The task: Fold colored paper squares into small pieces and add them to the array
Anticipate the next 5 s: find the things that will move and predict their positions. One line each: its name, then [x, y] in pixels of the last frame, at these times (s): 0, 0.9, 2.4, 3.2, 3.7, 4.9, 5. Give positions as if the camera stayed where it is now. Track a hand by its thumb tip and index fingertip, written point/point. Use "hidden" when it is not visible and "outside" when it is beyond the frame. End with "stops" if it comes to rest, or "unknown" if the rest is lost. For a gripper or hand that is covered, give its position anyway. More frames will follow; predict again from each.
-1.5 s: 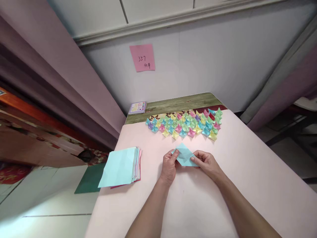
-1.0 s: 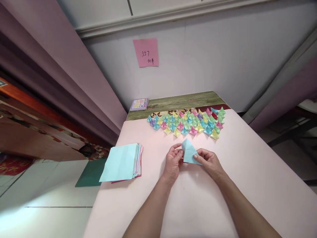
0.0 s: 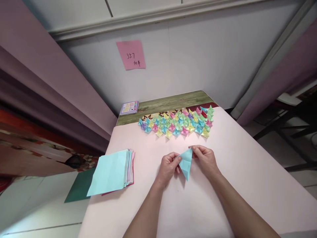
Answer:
light blue folded paper piece: [186, 162] [184, 157] [188, 153] [179, 148] [182, 149] [183, 153] [184, 153]
right hand: [192, 147]/[190, 149] [194, 154]/[188, 153] [185, 160]/[183, 159] [189, 153]/[188, 143] [187, 154]/[187, 155] [187, 155]/[188, 149] [188, 156]/[187, 152]

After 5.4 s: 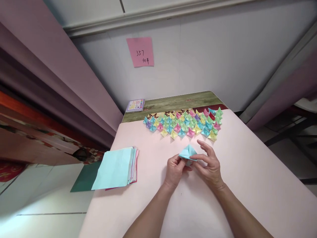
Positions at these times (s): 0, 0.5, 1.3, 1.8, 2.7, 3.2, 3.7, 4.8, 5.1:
light blue folded paper piece: [188, 153] [185, 153] [186, 156] [184, 162] [189, 155] [184, 155] [183, 155] [191, 155] [189, 155]
left hand: [188, 158]/[190, 159] [184, 156]/[186, 154] [187, 158]/[184, 156] [182, 154]/[181, 156] [189, 159]/[188, 158] [181, 153]/[184, 150] [181, 154]/[183, 148] [190, 160]/[193, 159] [190, 159]/[191, 160]
right hand: [194, 160]/[190, 158] [190, 162]/[186, 156] [190, 159]/[188, 157] [187, 161]/[188, 165] [190, 159]/[192, 157] [188, 164]/[184, 157] [186, 165]/[184, 156] [191, 158]/[190, 155] [191, 156]/[191, 151]

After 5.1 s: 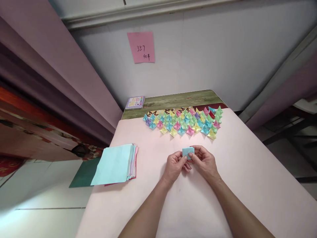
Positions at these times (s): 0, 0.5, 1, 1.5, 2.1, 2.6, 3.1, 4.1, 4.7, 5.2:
left hand: [189, 156]/[190, 157] [189, 155]/[190, 156] [189, 156]/[191, 155] [187, 155]/[184, 153] [187, 155]/[185, 158] [185, 154]/[183, 155] [186, 155]/[185, 156] [187, 156]/[184, 158] [187, 155]/[187, 158] [188, 158]/[188, 157]
right hand: [190, 154]/[190, 149] [191, 155]/[190, 146] [189, 157]/[188, 156] [191, 155]/[189, 154] [190, 155]/[190, 157] [191, 156]/[188, 150] [190, 156]/[189, 155] [189, 158]/[191, 158] [191, 156]/[187, 154] [189, 158]/[187, 151]

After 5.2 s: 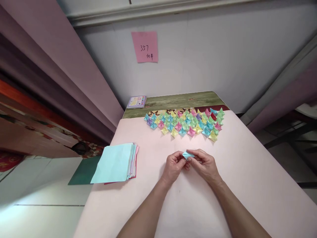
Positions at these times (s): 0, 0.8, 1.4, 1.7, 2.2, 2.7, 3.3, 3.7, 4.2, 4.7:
light blue folded paper piece: [188, 155] [186, 159] [185, 158] [188, 153] [188, 153] [185, 156] [186, 156] [186, 155] [185, 156] [191, 148]
left hand: [189, 159]/[189, 158] [186, 156]/[184, 161] [184, 153]/[182, 159] [177, 151]/[177, 153] [182, 155]/[184, 147] [181, 154]/[182, 155] [178, 156]/[183, 154] [178, 157]/[184, 156] [181, 156]/[183, 155] [180, 155]/[182, 158]
right hand: [190, 159]/[188, 152] [189, 159]/[187, 161] [189, 160]/[185, 157] [196, 153]/[193, 148] [193, 154]/[192, 154] [191, 157]/[190, 156] [195, 157]/[191, 154] [192, 157]/[189, 155] [192, 158]/[190, 158] [196, 155]/[195, 154]

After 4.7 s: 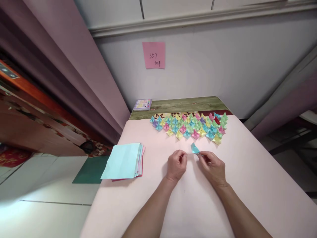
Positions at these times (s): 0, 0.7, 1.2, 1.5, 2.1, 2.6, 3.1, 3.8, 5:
light blue folded paper piece: [195, 149] [161, 133] stops
light blue paper square: [122, 161] [122, 161] [122, 161] [122, 161] [122, 161] [122, 161] [124, 160] [174, 151] [207, 155]
left hand: [185, 156]/[187, 158] [191, 171]/[191, 173] [190, 172]/[188, 174] [192, 170]/[193, 171] [179, 159]/[175, 151] [139, 163]/[128, 157] [135, 163]/[129, 159] [174, 168]/[183, 157] [201, 151]/[199, 153]
right hand: [201, 156]/[199, 155] [164, 136]/[164, 138] [162, 136]/[163, 136] [167, 138]/[171, 138] [211, 178]/[211, 177] [211, 182]/[211, 180] [210, 185]/[211, 183] [207, 180]/[210, 158] [221, 155]/[221, 146]

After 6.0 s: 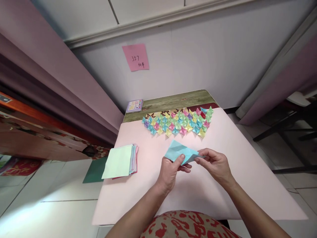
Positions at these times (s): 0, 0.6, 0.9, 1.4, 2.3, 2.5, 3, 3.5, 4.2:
light blue paper square: [182, 153] [187, 155] [188, 157] [189, 158] [190, 161] [187, 158] [188, 160] stops
left hand: [186, 155]/[188, 155] [185, 155]/[185, 155] [180, 155]/[182, 151] [185, 163]/[189, 160] [188, 164]/[187, 165] [184, 162]/[184, 162] [186, 164]/[188, 160] [184, 169]/[186, 159] [187, 169]/[187, 175]
right hand: [195, 159]/[197, 159] [194, 156]/[195, 161] [195, 158]/[196, 164] [193, 159]/[194, 163] [190, 166]/[191, 161] [188, 173]/[188, 162] [191, 167]/[190, 169] [187, 167]/[189, 172] [189, 164]/[191, 153]

